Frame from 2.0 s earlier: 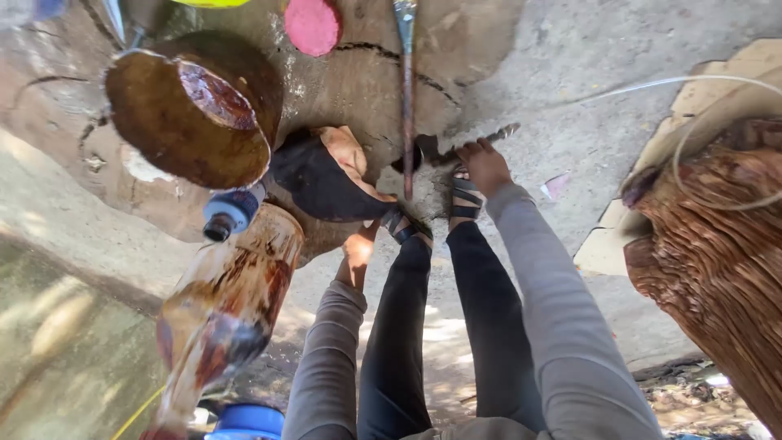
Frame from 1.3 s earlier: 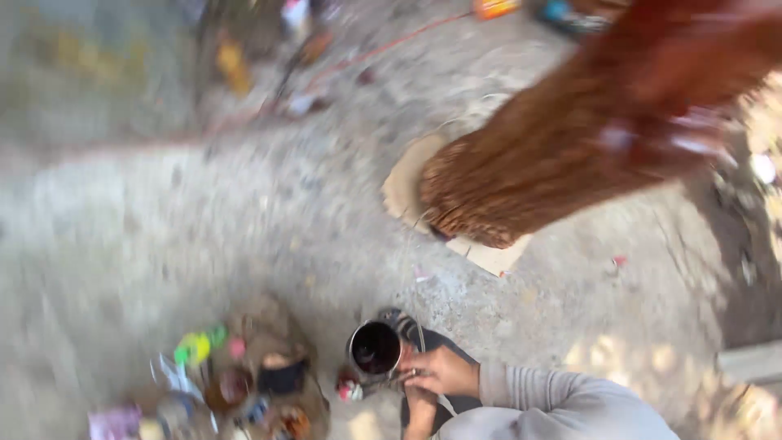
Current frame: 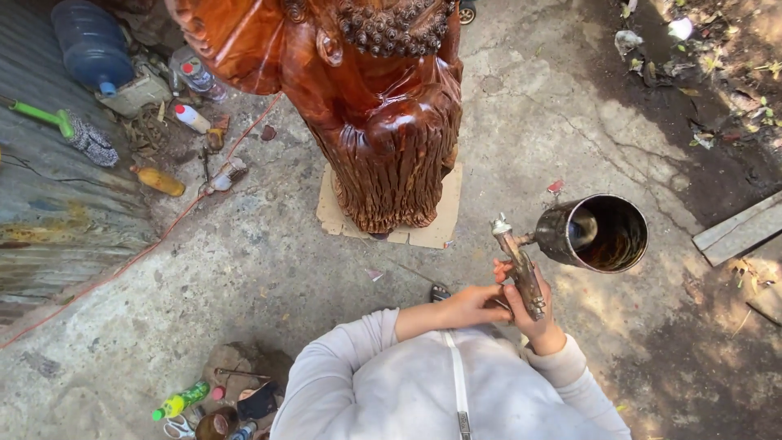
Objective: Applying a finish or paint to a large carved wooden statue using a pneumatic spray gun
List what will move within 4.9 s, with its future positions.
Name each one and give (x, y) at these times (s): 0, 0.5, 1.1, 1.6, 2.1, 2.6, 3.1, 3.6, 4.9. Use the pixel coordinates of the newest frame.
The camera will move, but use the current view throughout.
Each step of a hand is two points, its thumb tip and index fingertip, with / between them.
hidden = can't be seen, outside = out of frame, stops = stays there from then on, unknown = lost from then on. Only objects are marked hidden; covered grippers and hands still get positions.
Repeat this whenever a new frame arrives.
metal spray gun with paint cup: (519, 257) (458, 212) (402, 201) (381, 201) (351, 195) (335, 178) (326, 179) (338, 172) (473, 158)
thin translucent air hose: (418, 273) (402, 246) (372, 232) (360, 231) (348, 227) (335, 222) (323, 218) (323, 217) (434, 209)
left hand: (508, 316)/(515, 303) (468, 273)/(470, 268) (426, 254)/(424, 256) (408, 260)/(407, 261) (387, 247)/(382, 249) (373, 234)/(370, 235) (367, 235)/(366, 233) (373, 237)/(373, 232) (429, 220)/(433, 211)
right hand: (504, 283)/(501, 271) (448, 237)/(449, 227) (398, 225)/(404, 221) (378, 225)/(383, 221) (347, 221)/(354, 214) (327, 204)/(334, 198) (322, 205)/(332, 199) (329, 199)/(338, 193) (457, 176)/(463, 181)

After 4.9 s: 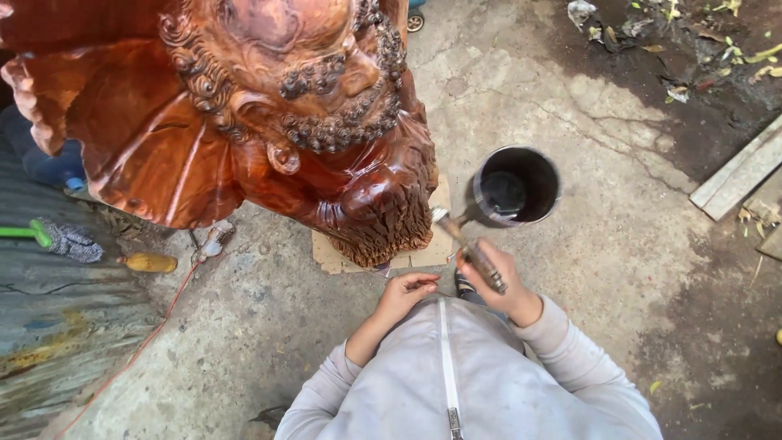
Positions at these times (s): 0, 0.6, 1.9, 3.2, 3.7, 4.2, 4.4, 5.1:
metal spray gun with paint cup: (469, 241) (529, 197) (481, 140) (552, 62) (629, 1) (516, 141) (547, 65) (464, 144)
thin translucent air hose: (437, 274) (505, 276) (527, 228) (504, 194) (509, 225) (490, 251) (485, 264) (456, 283)
left hand: (436, 287)/(437, 275) (466, 274)/(464, 263) (461, 270)/(456, 259) (459, 261)/(455, 252) (446, 268)/(442, 259) (429, 273)/(426, 262) (422, 277)/(420, 265) (402, 285)/(402, 272)
right hand: (458, 264)/(465, 266) (523, 220)/(515, 221) (483, 163)/(486, 161) (534, 98)/(526, 74) (611, 62)/outside (563, 205)/(549, 197) (543, 138)/(530, 127) (475, 204)/(484, 202)

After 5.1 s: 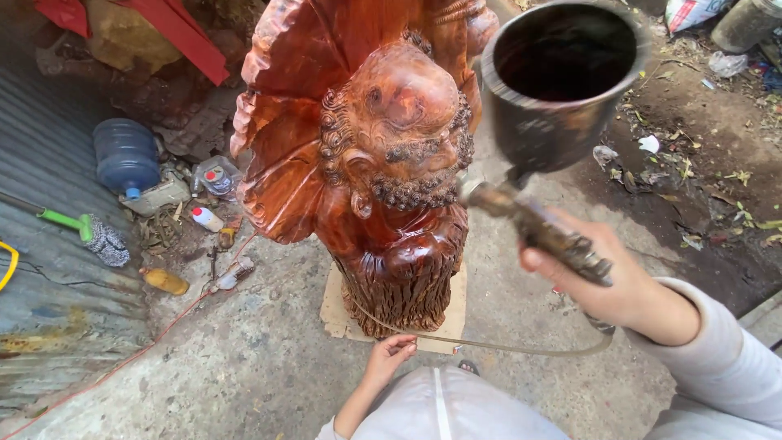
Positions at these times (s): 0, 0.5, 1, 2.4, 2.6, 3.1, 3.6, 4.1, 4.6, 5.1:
metal spray gun with paint cup: (525, 210) (570, 233) (664, 164) (678, 84) (676, 99) (608, 193) (492, 231) (453, 242) (417, 301) (515, 278)
thin translucent air hose: (479, 346) (481, 355) (508, 340) (568, 293) (564, 292) (547, 303) (487, 338) (382, 356) (394, 407) (390, 399)
left hand: (416, 348)/(417, 336) (417, 348)/(419, 336) (432, 346)/(433, 333) (471, 334)/(466, 324) (471, 335)/(467, 325) (475, 340)/(470, 328) (437, 354)/(436, 341) (390, 378)/(393, 364) (378, 382)/(384, 369) (370, 382)/(376, 368)
right hand: (528, 256)/(532, 259) (562, 273)/(553, 277) (639, 201)/(631, 167) (676, 123)/(659, 150) (670, 137)/(650, 157) (630, 230)/(625, 228) (509, 275)/(520, 275) (434, 290)/(446, 276) (401, 341)/(413, 340) (482, 306)/(494, 277)

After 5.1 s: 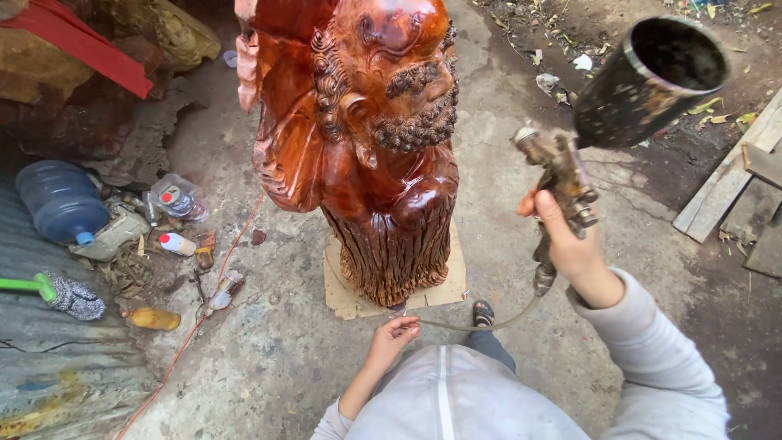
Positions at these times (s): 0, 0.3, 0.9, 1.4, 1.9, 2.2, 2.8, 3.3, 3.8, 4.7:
metal spray gun with paint cup: (562, 161) (469, 214) (513, 206) (560, 166) (584, 99) (613, 37) (598, 21) (579, 16) outside outside
thin translucent air hose: (455, 328) (439, 317) (442, 313) (466, 288) (544, 223) (562, 197) (564, 168) (566, 166) (641, 64) (649, 57)
left hand: (418, 330)/(419, 317) (416, 332)/(417, 319) (419, 332)/(421, 320) (433, 319)/(433, 308) (497, 264)/(491, 256) (512, 252)/(505, 245) (517, 235)/(508, 230) stops
right hand: (538, 197)/(539, 169) (462, 244)/(455, 237) (495, 230)/(492, 226) (543, 193)/(540, 160) (601, 121)/(589, 135) (617, 63)/(598, 66) (612, 43)/(597, 52) (599, 34)/(589, 51) outside/(603, 12) outside

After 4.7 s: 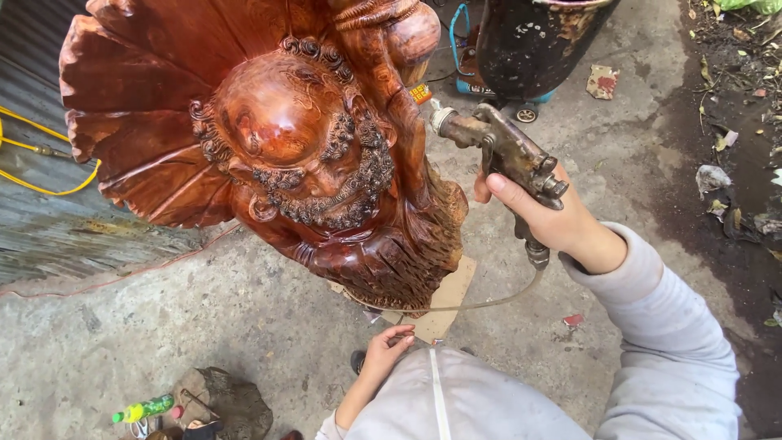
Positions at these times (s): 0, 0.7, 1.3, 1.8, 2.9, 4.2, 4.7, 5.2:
metal spray gun with paint cup: (499, 134) (484, 119) (496, 62) (476, 126) (357, 141) (194, 287) (180, 325) (238, 330)
thin translucent air hose: (458, 308) (440, 303) (420, 286) (424, 316) (410, 325) (155, 401) (164, 398) (226, 405)
left hand: (413, 339)/(414, 327) (413, 338)/(415, 327) (410, 339)/(411, 327) (410, 343)/(411, 331) (410, 345)/(411, 333) (311, 380)/(319, 369) (291, 390)/(298, 378) (286, 395)/(291, 382)
right hand: (489, 180)/(480, 193) (474, 167)/(466, 178) (468, 115)/(464, 101) (464, 167)/(455, 180) (363, 192)/(391, 195) (184, 327)/(197, 308) (160, 365)/(184, 347) (225, 357)/(242, 353)

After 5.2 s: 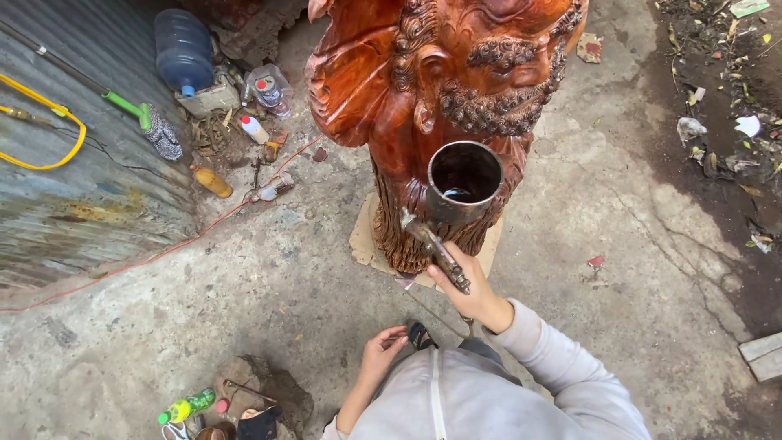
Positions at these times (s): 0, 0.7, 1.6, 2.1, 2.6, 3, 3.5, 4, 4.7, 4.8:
metal spray gun with paint cup: (433, 240) (487, 312) (498, 229) (501, 210) (509, 214) (469, 210) (583, 188) (694, 112) (713, 60) (712, 58)
thin translucent air hose: (437, 318) (458, 310) (459, 275) (433, 260) (429, 270) (411, 258) (507, 265) (635, 223) (687, 186) (699, 183)
left hand: (407, 338)/(406, 326) (438, 348)/(437, 336) (438, 340)/(438, 328) (413, 318)/(416, 309) (410, 316)/(413, 305) (413, 312)/(416, 302) (447, 304)/(449, 293) (514, 292)/(510, 281) (533, 285)/(526, 276) (535, 284)/(528, 275)
right hand: (429, 267)/(435, 267) (485, 340)/(483, 318) (486, 256)/(487, 247) (475, 232)/(475, 225) (481, 231)/(483, 225) (456, 236)/(457, 226) (564, 216)/(559, 217) (680, 142)/(666, 129) (704, 94)/(685, 81) (710, 92)/(689, 99)

